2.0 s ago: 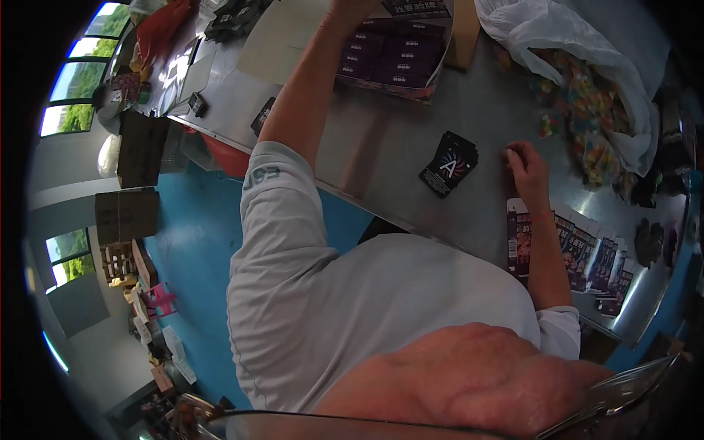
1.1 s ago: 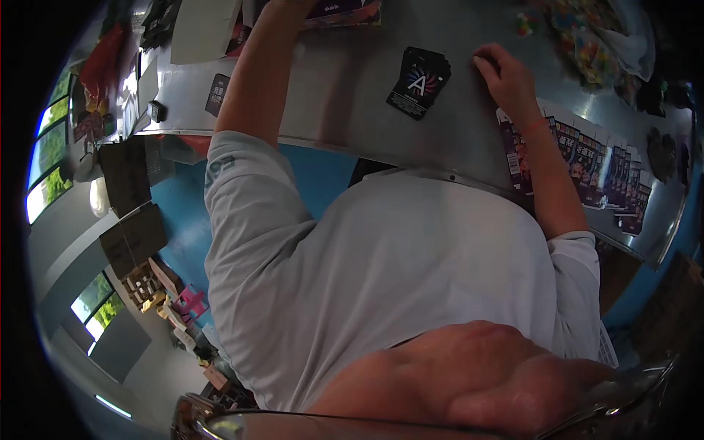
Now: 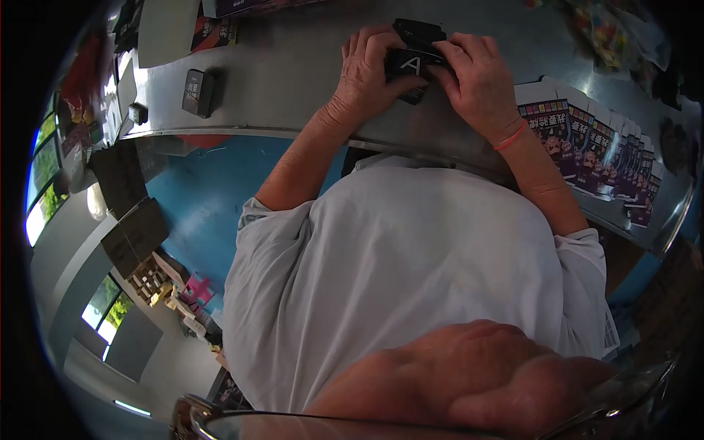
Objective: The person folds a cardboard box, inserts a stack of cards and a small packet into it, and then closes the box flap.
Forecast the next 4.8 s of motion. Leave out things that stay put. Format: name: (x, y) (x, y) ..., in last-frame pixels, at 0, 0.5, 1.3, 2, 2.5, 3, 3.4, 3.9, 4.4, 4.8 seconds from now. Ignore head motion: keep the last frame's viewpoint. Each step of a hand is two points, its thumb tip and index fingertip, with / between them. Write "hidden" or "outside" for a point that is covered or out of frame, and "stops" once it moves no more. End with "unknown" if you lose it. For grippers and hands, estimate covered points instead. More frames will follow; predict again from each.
small stack of black cards: (410, 65) (407, 69) (407, 72) (416, 71) (444, 69) (468, 75) (482, 82) (551, 19) (545, 13) (580, 71)
left hand: (418, 82)/(400, 41) (416, 83)/(396, 44) (412, 83)/(397, 44) (418, 81)/(410, 46) (433, 71)/(426, 69) (450, 69)/(441, 71) (476, 80)/(464, 81) (523, 9)/outside outside (562, 63)/(558, 27)
right hand: (439, 67)/(439, 46) (438, 79)/(429, 59) (432, 77)/(433, 59) (444, 75)/(445, 66) (470, 66)/(473, 59) (494, 76)/(494, 68) (504, 88)/(505, 73) (565, 26)/(573, 27) (560, 11)/(568, 9) (599, 82)/(601, 75)

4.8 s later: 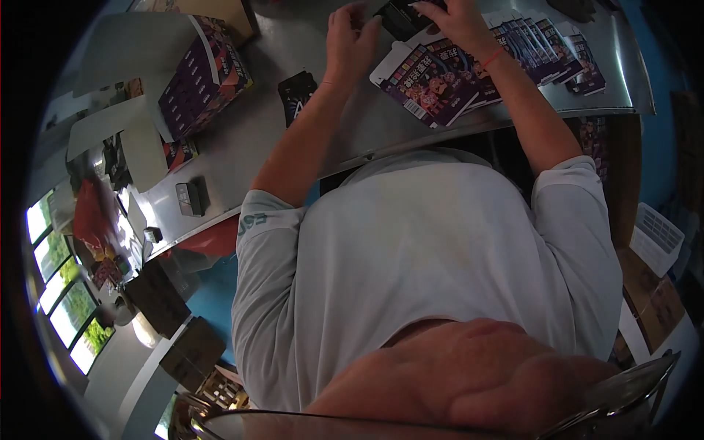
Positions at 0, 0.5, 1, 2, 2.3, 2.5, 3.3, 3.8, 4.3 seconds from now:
small stack of black cards: (407, 15) (426, 28) (408, 16) (387, 23) (382, 33) (389, 30) hidden hidden hidden
purple printed card box: (424, 84) (380, 73) (379, 74) (385, 79) (385, 80) (386, 82) (377, 69) (369, 59) (353, 58)
left hand: (382, 24)/(361, 4) (376, 81)/(377, 35) (379, 75)/(365, 39) (376, 57)/(379, 49) (380, 58)/(382, 50) (382, 59)/(383, 50) (374, 43)/(363, 24) (357, 55)/(337, 43) (347, 49)/(343, 42)
right hand: (415, 8)/(419, 2) (437, 22)/(439, 15) (417, 15)/(420, 4) (396, 21)/(388, 11) (393, 31)/(386, 22) (396, 26)/(389, 16) (379, 45)/(369, 31) (367, 36)/(362, 20) (374, 35)/(368, 35)

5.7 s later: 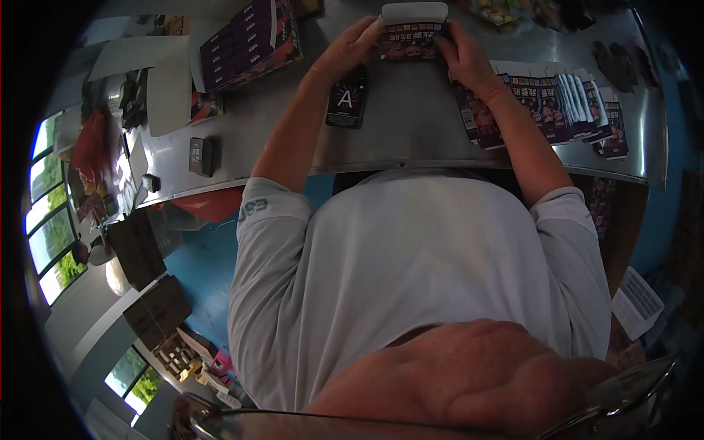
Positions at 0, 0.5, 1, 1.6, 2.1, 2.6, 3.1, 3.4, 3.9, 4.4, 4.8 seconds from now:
left hand: (387, 30)/(391, 30) (383, 21)/(391, 22) (386, 14)/(387, 10) (393, 31)/(389, 22) (414, 56)/(403, 39) (391, 38)/(406, 22) (363, 30)/(369, 21) (368, 35)/(377, 31) (371, 37)/(378, 34) (377, 38)/(381, 40) (381, 36)/(380, 29)
right hand: (436, 37)/(437, 24) (440, 31)/(432, 22) (436, 19)/(427, 13) (432, 31)/(426, 20) (435, 37)/(432, 26) (431, 27)/(433, 18) (425, 28)/(426, 25) (420, 33)/(420, 30) (413, 36)/(419, 34) (441, 39)/(430, 36) (436, 36)/(424, 28)

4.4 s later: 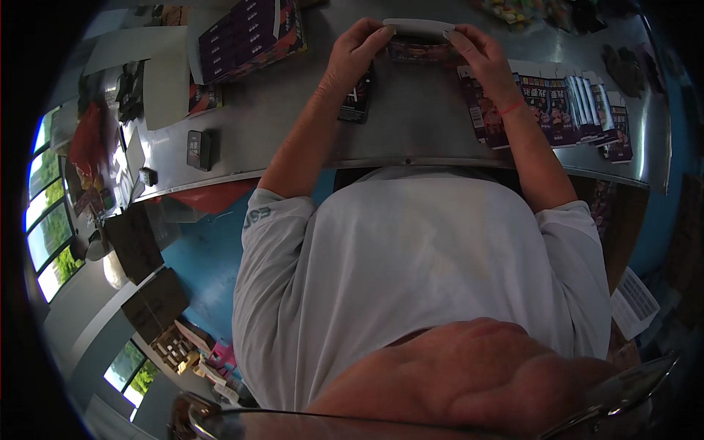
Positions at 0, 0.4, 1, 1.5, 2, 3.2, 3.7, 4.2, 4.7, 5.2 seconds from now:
purple printed card box: (419, 43) (420, 45) (417, 42) (417, 43) (351, 33) hidden hidden hidden hidden hidden
left hand: (387, 31)/(390, 33) (392, 30)/(390, 22) (396, 34)/(397, 25) (404, 47)/(403, 33) (338, 36)/(335, 11) (312, 72)/(298, 47) (357, 101)/(331, 70) (357, 103)/(334, 74) unknown
right hand: (454, 36)/(442, 31) (449, 31)/(437, 23) (446, 38)/(439, 28) (446, 44)/(440, 35) (422, 31)/(412, 20) (364, 63)/(358, 53) (367, 82)/(353, 68) (366, 92)/(348, 80) (364, 94)/(352, 85) (364, 102)/(352, 93)

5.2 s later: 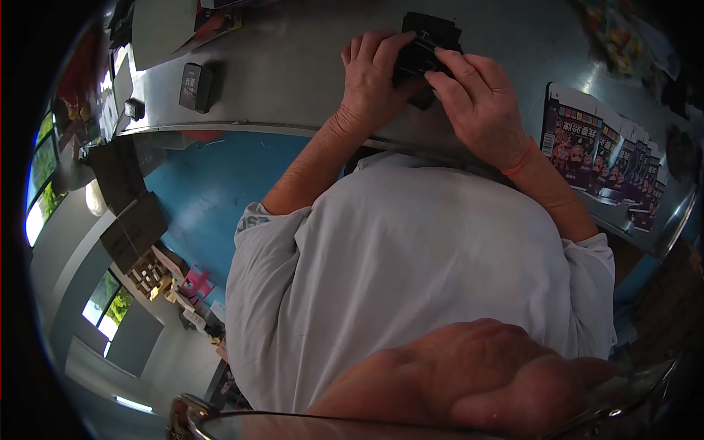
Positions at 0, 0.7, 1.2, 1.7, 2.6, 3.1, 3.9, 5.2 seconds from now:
small stack of black cards: (418, 62) (418, 67) (419, 68) (417, 65) (605, 90) (608, 96) (617, 99) (589, 97)
purple printed card box: (570, 133) (570, 133) (570, 133) (570, 133) (577, 153) (547, 117) (547, 117) (539, 136)
small colorful candy packet: hidden hidden hidden hidden hidden (619, 30) (628, 86) hidden
left hand: (423, 78)/(412, 35) (417, 79)/(408, 46) (423, 80)/(412, 47) (421, 78)/(408, 41) (550, 146)/(570, 140) (618, 35)/(635, 35) (604, 82)/(605, 70) (532, 130)/(551, 91)
right hand: (444, 89)/(434, 73) (440, 98)/(432, 82) (442, 80)/(440, 58) (440, 88)/(437, 72) (618, 96)/(609, 96) (622, 106)/(613, 101) (628, 110)/(628, 100) (595, 99)/(603, 87)

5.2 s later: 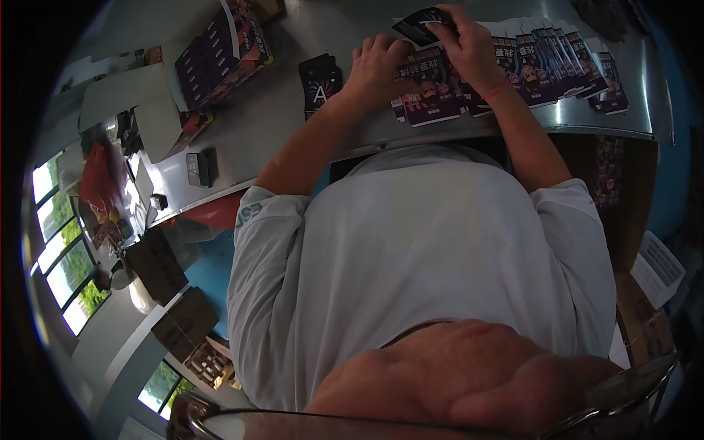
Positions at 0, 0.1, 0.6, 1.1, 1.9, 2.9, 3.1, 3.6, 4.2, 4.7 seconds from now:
small stack of black cards: (424, 26) (421, 30) (417, 34) (408, 35) hidden hidden hidden hidden hidden hidden
purple printed card box: (426, 87) (425, 88) (418, 89) (415, 92) (401, 62) (372, 23) (374, 19) (376, 33) (375, 37) (372, 40)
left hand: (421, 87)/(412, 49) (418, 83)/(412, 52) (410, 62)/(411, 55) (413, 61)/(415, 53) (384, 39)/(367, 27) (355, 27)/(354, 15) (358, 32)/(354, 19) (338, 27)/(348, 23) (347, 26)/(345, 16) (349, 33)/(350, 22)
right hand: (429, 24)/(432, 10) (428, 27)/(430, 13) (422, 38)/(420, 26) (413, 36)/(410, 27) (400, 25)/(400, 8) (395, 16)/(396, 4) (397, 15)/(398, 3) (401, 29)/(400, 16) (399, 15)/(391, 10) (399, 23)/(388, 14)

